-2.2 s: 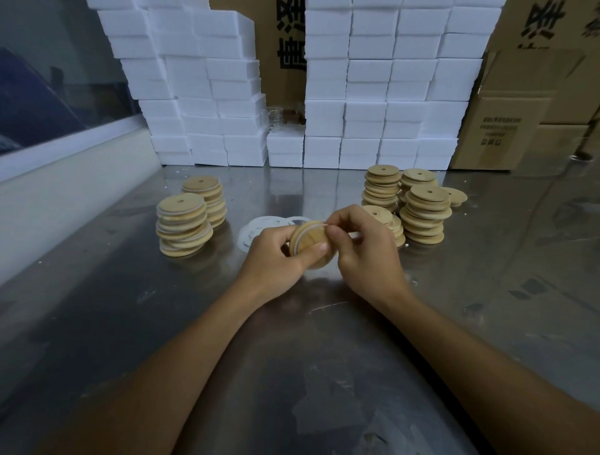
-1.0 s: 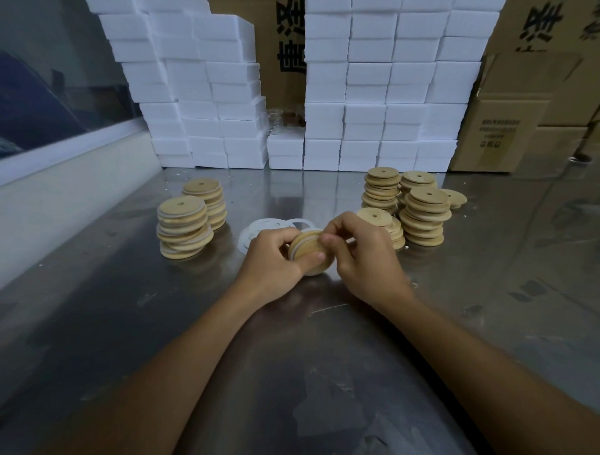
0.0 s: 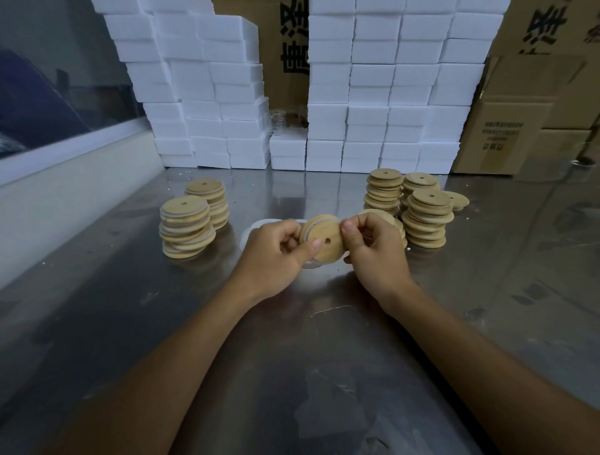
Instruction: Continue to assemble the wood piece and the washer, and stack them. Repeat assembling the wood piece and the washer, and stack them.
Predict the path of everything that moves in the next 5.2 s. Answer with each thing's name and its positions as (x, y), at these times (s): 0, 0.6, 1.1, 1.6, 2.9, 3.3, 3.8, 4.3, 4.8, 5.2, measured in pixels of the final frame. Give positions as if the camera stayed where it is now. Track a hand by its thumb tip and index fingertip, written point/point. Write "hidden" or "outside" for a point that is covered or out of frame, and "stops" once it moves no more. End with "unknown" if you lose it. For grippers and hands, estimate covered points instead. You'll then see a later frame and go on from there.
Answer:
round wooden lid with white washer: (322, 238) (178, 172) (205, 169) (208, 174) stops
round wooden lid: (377, 219) (377, 219) (377, 219) hidden (361, 226) (361, 226) (340, 242) (335, 249) (323, 248) (318, 247)
translucent white ring washer: hidden (310, 258) (310, 258) (310, 258) (310, 259) (308, 259) (329, 250) (335, 245) (322, 247) (317, 247)
left hand: (319, 239)/(306, 248) (175, 172)/(183, 189) (196, 161)/(189, 170) (189, 163)/(177, 171) (319, 264)/(309, 261) (295, 251)/(300, 253) (309, 232)/(317, 243) (331, 224)/(329, 233) (312, 237)/(314, 229) (310, 234)/(310, 233)
right hand: (344, 221)/(343, 233) (336, 219)/(339, 232) (334, 221)/(337, 234) (350, 219)/(354, 217) (354, 222)/(364, 196) (353, 222)/(366, 198) (331, 220)/(331, 229) (333, 221)/(331, 236) (334, 226)/(332, 229) (329, 230)/(332, 234)

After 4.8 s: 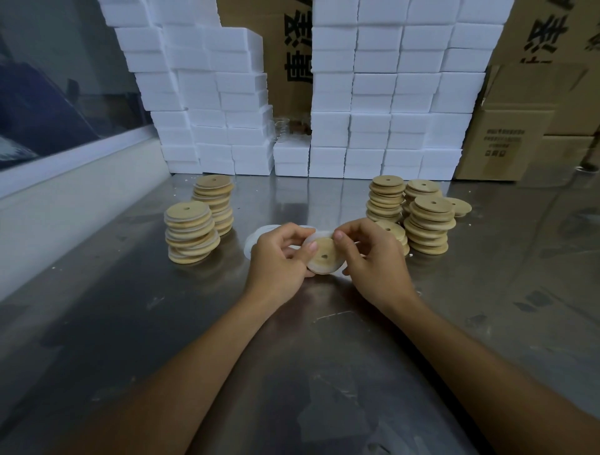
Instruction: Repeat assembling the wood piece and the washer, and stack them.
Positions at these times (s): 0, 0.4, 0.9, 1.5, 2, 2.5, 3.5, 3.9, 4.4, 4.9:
left hand: (315, 243)/(317, 235) (313, 240)/(313, 239) (306, 240)/(305, 242) (300, 245)/(299, 248) (308, 243)/(306, 245) (301, 243)/(302, 242) (311, 250)/(303, 251) (302, 249)/(295, 248) (310, 252)/(301, 249) (306, 253)/(298, 249)
right hand: (337, 233)/(335, 236) (332, 237)/(335, 241) (332, 242)/(335, 247) (338, 245)/(337, 244) (330, 241)/(334, 244) (331, 246)/(336, 249) (332, 242)/(336, 245) (332, 245)/(337, 248) (334, 242)/(335, 244) (337, 244)/(339, 244)

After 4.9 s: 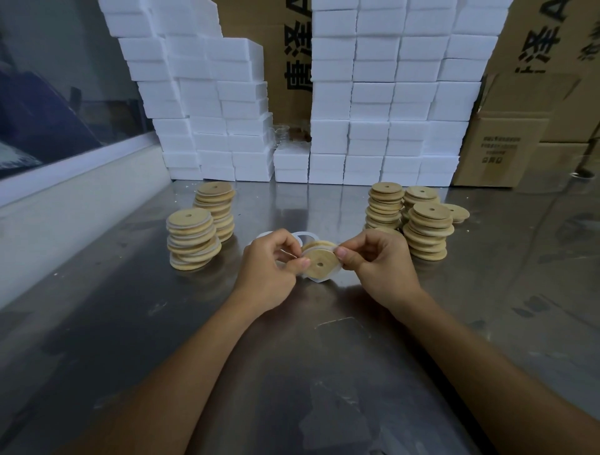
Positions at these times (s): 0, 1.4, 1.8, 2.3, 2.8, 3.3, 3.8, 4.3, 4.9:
left hand: (307, 260)/(299, 256) (309, 256)/(304, 254) (312, 256)/(306, 254) (321, 258)/(314, 259) (315, 261)/(308, 261) (308, 261)/(301, 261) (316, 254)/(314, 256) (310, 252)/(306, 255) (304, 251)/(298, 256)
right hand: (337, 251)/(339, 251) (335, 255)/(337, 256) (343, 254)/(342, 255) (341, 246)/(337, 246) (342, 244)/(343, 249) (337, 244)/(340, 253) (326, 250)/(327, 253) (327, 249)/(334, 253) (337, 254)/(336, 254)

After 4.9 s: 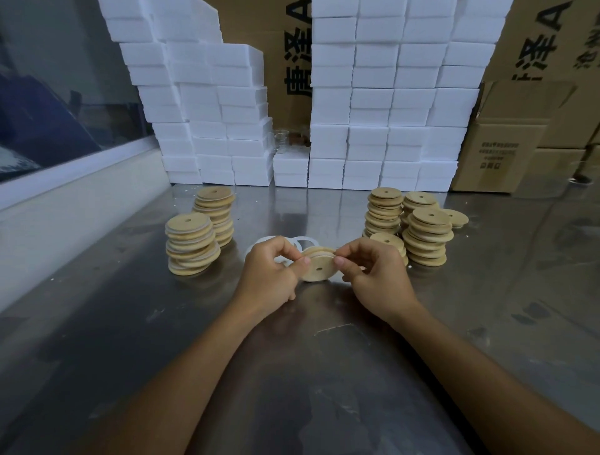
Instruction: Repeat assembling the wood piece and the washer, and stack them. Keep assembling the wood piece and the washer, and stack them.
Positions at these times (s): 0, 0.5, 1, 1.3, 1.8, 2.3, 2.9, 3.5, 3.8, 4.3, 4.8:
round wooden lid: (320, 265) (322, 263) (320, 261) (320, 264) (315, 262) (235, 195) (189, 210) (186, 214) stops
translucent white ring washer: (320, 266) (322, 265) (320, 263) (320, 265) (316, 263) (235, 196) (189, 212) (186, 216) stops
round wooden lid: (386, 242) (386, 242) (386, 242) (386, 242) (386, 242) (386, 242) (386, 242) (383, 242) (383, 245) (373, 257) (352, 259)
translucent white ring washer: hidden hidden hidden hidden hidden hidden hidden (288, 271) (288, 271) (289, 270) (328, 270)
left hand: (304, 257)/(297, 262) (300, 266)/(302, 268) (298, 267)/(298, 269) (298, 261)/(299, 262) (294, 269)/(290, 271) (225, 211)/(227, 213) (184, 222)/(188, 221) (290, 269)/(277, 263) (292, 275)/(284, 279) (278, 263)/(279, 271) (308, 251)/(315, 261)
right hand: (336, 260)/(336, 260) (335, 254)/(338, 256) (339, 258)/(339, 260) (338, 260)/(338, 262) (332, 260)/(336, 264) (332, 257)/(335, 265) (331, 259)/(331, 263) (358, 259)/(375, 228) (366, 261)/(377, 245) (348, 265)/(381, 244) (320, 283)/(345, 240)

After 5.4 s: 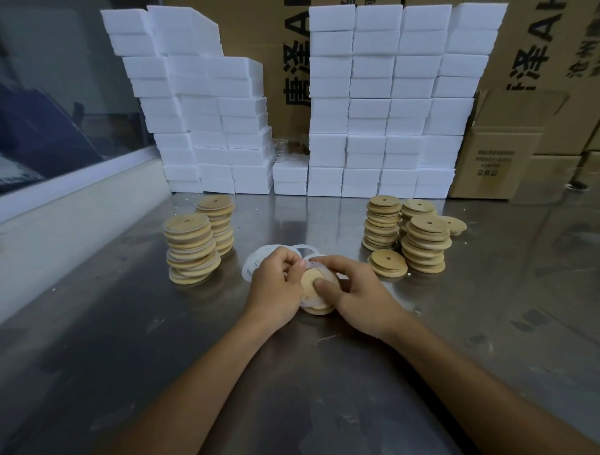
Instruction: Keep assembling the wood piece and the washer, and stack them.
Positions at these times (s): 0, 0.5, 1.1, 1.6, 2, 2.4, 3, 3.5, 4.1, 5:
round wooden lid: (318, 288) (313, 279) (313, 279) (314, 277) (313, 277) (317, 270) (315, 269) (314, 271) (316, 273) (323, 265)
translucent white ring washer: (317, 285) (313, 275) (313, 275) (314, 275) (313, 276) (317, 274) (314, 273) (315, 275) (315, 277) (323, 268)
right hand: (315, 281)/(308, 261) (327, 263)/(327, 268) (330, 265)/(331, 270) (329, 265)/(330, 270) (327, 266)/(330, 272) (330, 266)/(326, 261) (330, 269)/(335, 271) (331, 272)/(333, 272) (330, 272)/(333, 274) (342, 255)/(337, 266)

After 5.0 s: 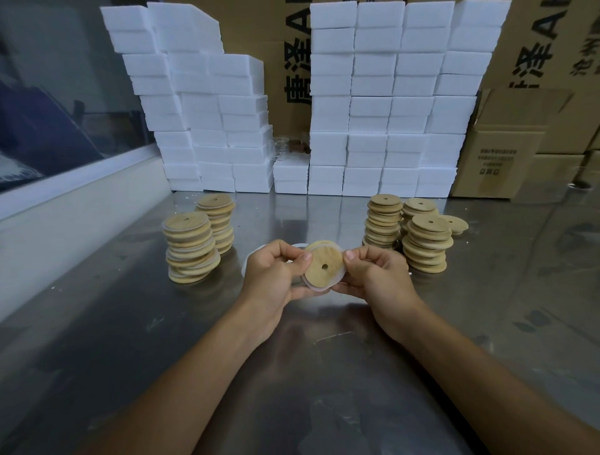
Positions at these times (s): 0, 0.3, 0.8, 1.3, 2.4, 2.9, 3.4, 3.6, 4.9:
left hand: (311, 257)/(305, 266) (309, 256)/(302, 262) (313, 256)/(309, 258) (322, 264)/(317, 265) (317, 267)/(310, 267) (309, 259)/(304, 263) (307, 263)/(306, 258) (314, 259)/(307, 262) (310, 261)/(306, 267)
right hand: (343, 254)/(337, 265) (342, 247)/(338, 257) (346, 248)/(345, 252) (349, 243)/(349, 254) (346, 249)/(345, 261) (344, 247)/(338, 261) (338, 252)/(340, 260) (332, 253)/(335, 260) (350, 246)/(350, 258)

